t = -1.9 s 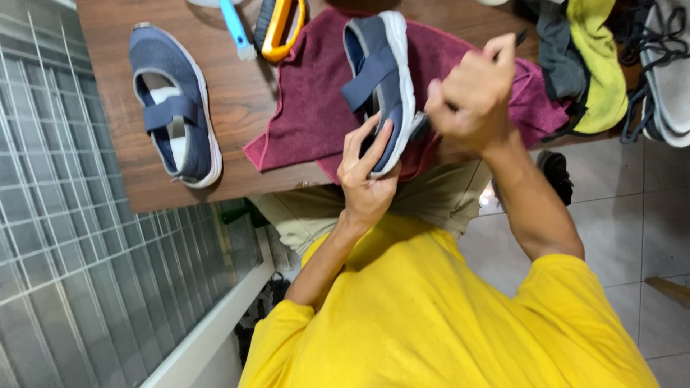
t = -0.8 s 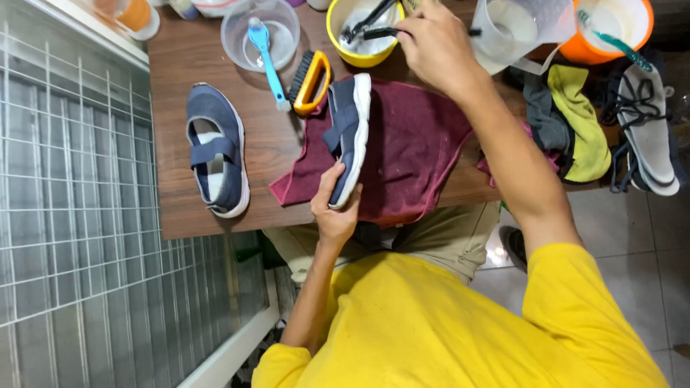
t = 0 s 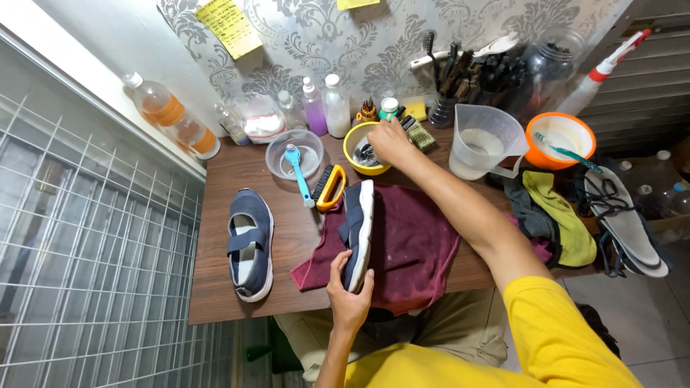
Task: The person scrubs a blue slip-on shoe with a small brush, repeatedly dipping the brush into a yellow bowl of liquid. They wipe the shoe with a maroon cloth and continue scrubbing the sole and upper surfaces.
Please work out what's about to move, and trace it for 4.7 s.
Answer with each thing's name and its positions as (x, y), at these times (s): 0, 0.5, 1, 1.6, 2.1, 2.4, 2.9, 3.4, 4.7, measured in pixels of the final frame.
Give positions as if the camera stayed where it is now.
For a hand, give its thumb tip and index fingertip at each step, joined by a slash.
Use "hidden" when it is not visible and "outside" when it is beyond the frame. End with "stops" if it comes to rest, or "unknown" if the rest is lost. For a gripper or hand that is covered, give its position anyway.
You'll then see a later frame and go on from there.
blue slip-on shoe with white sole: (357, 234) (357, 235) (361, 235) (365, 234) (365, 237) (367, 238) (373, 226) (380, 220) (389, 224)
small black brush: (372, 147) (379, 125) (395, 136) (382, 151) (397, 144) (395, 160) (409, 175) (409, 253) (429, 239)
left hand: (369, 271)/(351, 253) (374, 274)/(350, 253) (371, 275)/(352, 256) (377, 276)/(358, 253) (369, 274)/(348, 251) (375, 272)/(354, 248) (377, 262)/(353, 238) (389, 263)/(379, 239) (405, 266)/(390, 245)
right hand: (385, 141)/(381, 147) (383, 131)/(380, 124) (398, 140)/(389, 134) (399, 144)/(400, 151) (401, 150)/(399, 148) (401, 160)/(398, 158) (412, 183)/(406, 179) (404, 240)/(423, 244) (426, 237)/(438, 245)

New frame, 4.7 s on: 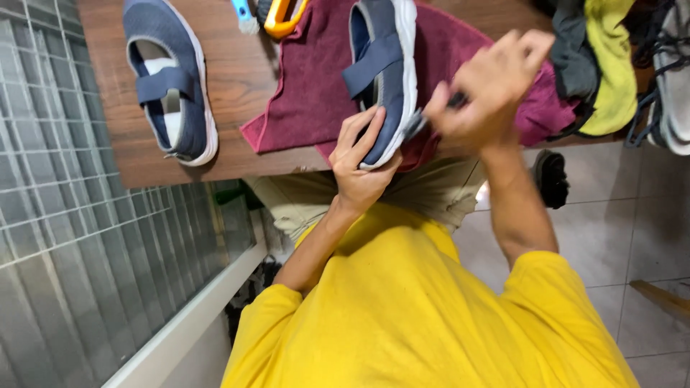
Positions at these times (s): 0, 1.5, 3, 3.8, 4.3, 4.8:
blue slip-on shoe with white sole: (385, 75) (383, 81) (372, 83) (367, 87) (363, 84) (362, 82)
small black brush: (444, 106) (435, 82) (406, 87) (412, 54) (404, 69) (407, 35)
left hand: (399, 141)/(383, 113) (383, 146)/(372, 118) (365, 153)/(358, 128) (363, 153)/(354, 131) stops
right hand: (440, 102)/(455, 116) (420, 81)/(440, 96) (394, 79)/(415, 84) (400, 53)/(419, 62) (398, 55)/(414, 65) (401, 22)/(419, 32)

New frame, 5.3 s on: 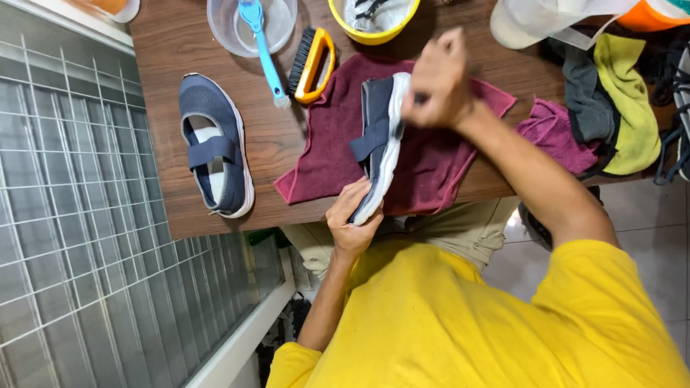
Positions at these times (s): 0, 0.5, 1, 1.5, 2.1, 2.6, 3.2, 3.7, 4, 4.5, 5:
blue slip-on shoe with white sole: (379, 144) (381, 144) (380, 143) (383, 144) (385, 144) (384, 150) (404, 173) (420, 189) (427, 186) (436, 187) (447, 193)
small black brush: (418, 99) (426, 94) (420, 78) (419, 66) (430, 46) (431, 72) (486, 103) (488, 165) (516, 165) (521, 183) (550, 146)
left hand: (382, 200)/(371, 185) (383, 200)/(372, 185) (384, 200)/(373, 184) (386, 204)/(376, 187) (385, 204)/(375, 186) (346, 167)/(354, 143) (415, 139)/(423, 135) (445, 186)/(444, 188) (446, 199)/(450, 192) (448, 209)/(457, 189) (450, 215)/(460, 194)
right hand: (409, 86)/(425, 93) (422, 82)/(435, 91) (412, 66)/(425, 74) (411, 56)/(425, 68) (418, 46)/(434, 58) (425, 52)/(436, 73) (480, 78)/(508, 92) (495, 158)/(517, 114) (521, 140)/(553, 144) (521, 159)/(549, 158) (532, 157)/(567, 138)

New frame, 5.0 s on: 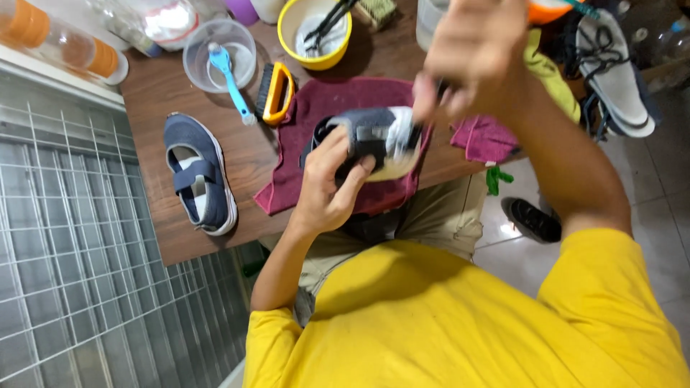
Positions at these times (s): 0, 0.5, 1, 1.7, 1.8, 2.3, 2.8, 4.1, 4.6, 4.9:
blue slip-on shoe with white sole: (367, 142) (364, 136) (371, 139) (363, 143) (364, 146) (366, 154) (366, 162) (332, 182) (331, 182) (332, 159)
small black brush: (436, 95) (441, 107) (429, 148) (413, 153) (426, 131) (421, 124) (411, 141) (370, 100) (369, 129) (368, 148)
left hand: (369, 156)/(375, 140) (354, 146)/(360, 118) (358, 163)/(360, 129) (361, 162)/(364, 171) (362, 166)/(362, 179) (368, 180)/(364, 199) (368, 194)/(350, 215) (319, 227)/(322, 217) (315, 218)/(321, 210) (314, 188)/(323, 190)
right hand: (421, 103)/(450, 90) (439, 154)/(473, 100) (440, 112)/(459, 116) (419, 124)/(438, 125) (421, 122)/(437, 125) (417, 117)/(434, 122) (403, 131)/(420, 137) (355, 85)/(380, 97) unknown

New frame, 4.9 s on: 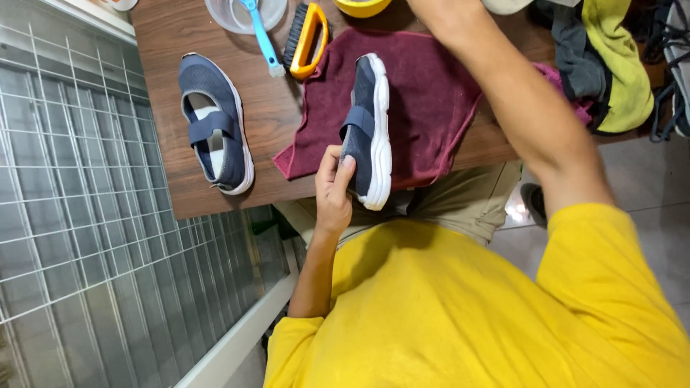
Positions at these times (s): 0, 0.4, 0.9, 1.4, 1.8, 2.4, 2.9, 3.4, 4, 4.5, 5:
blue slip-on shoe with white sole: (367, 130) (373, 128) (373, 128) (372, 128) (374, 131) (370, 131) (371, 134) (367, 134) (359, 140) stops
small black brush: (414, 124) (410, 157) (401, 169) (397, 161) (408, 122) (404, 182) (398, 170) (387, 152) (400, 94) (401, 83) (392, 120)
left hand: (343, 161)/(352, 165) (359, 160)/(359, 171) (359, 163)/(361, 175) (355, 164)/(360, 170) (355, 166)/(362, 171) (348, 162)/(355, 166) (354, 170)/(356, 181) (351, 176)/(353, 185) (343, 172)/(346, 183) (339, 169)/(340, 181) (335, 170)/(341, 177)

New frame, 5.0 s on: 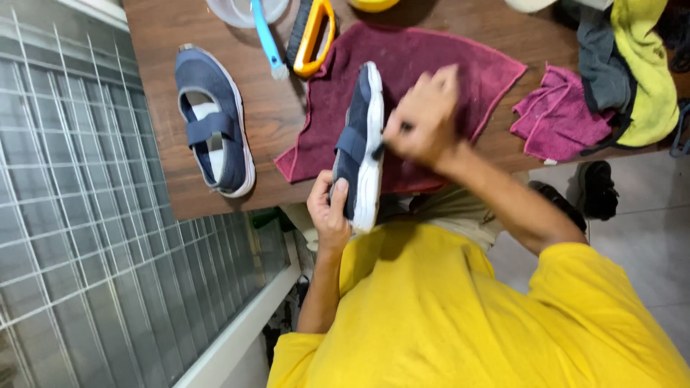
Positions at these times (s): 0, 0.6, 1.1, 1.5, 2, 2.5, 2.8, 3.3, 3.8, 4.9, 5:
blue slip-on shoe with white sole: (360, 147) (373, 151) (375, 152) (374, 154) (371, 155) (344, 154) (330, 162) (347, 179) (352, 183) (352, 136) (359, 137)
small black brush: (401, 129) (422, 82) (438, 66) (430, 98) (432, 77) outside hidden hidden hidden hidden hidden
maroon cloth: (395, 102) (395, 102) (395, 102) (395, 102) (395, 102) (395, 102) (395, 102) (355, 129) (327, 132) (417, 201) (411, 200)
left hand: (339, 181)/(344, 187) (354, 189)/(357, 195) (349, 190)/(346, 197) (343, 189)/(340, 198) (336, 187)/(332, 192) (310, 184)/(317, 172) (307, 198)/(311, 196) (331, 196)/(334, 197) (333, 191)/(339, 194) (345, 185)/(353, 189) (349, 183)/(358, 188)
right hand: (396, 105)/(410, 121) (415, 73)/(434, 86) (428, 61)/(445, 72) (431, 72)/(440, 81) (430, 52)/(437, 64) outside/(455, 5) (436, 59)/(471, 25) (362, 104)/(358, 104) (368, 126)/(359, 121) (442, 144)/(423, 134) (428, 148)/(409, 136)

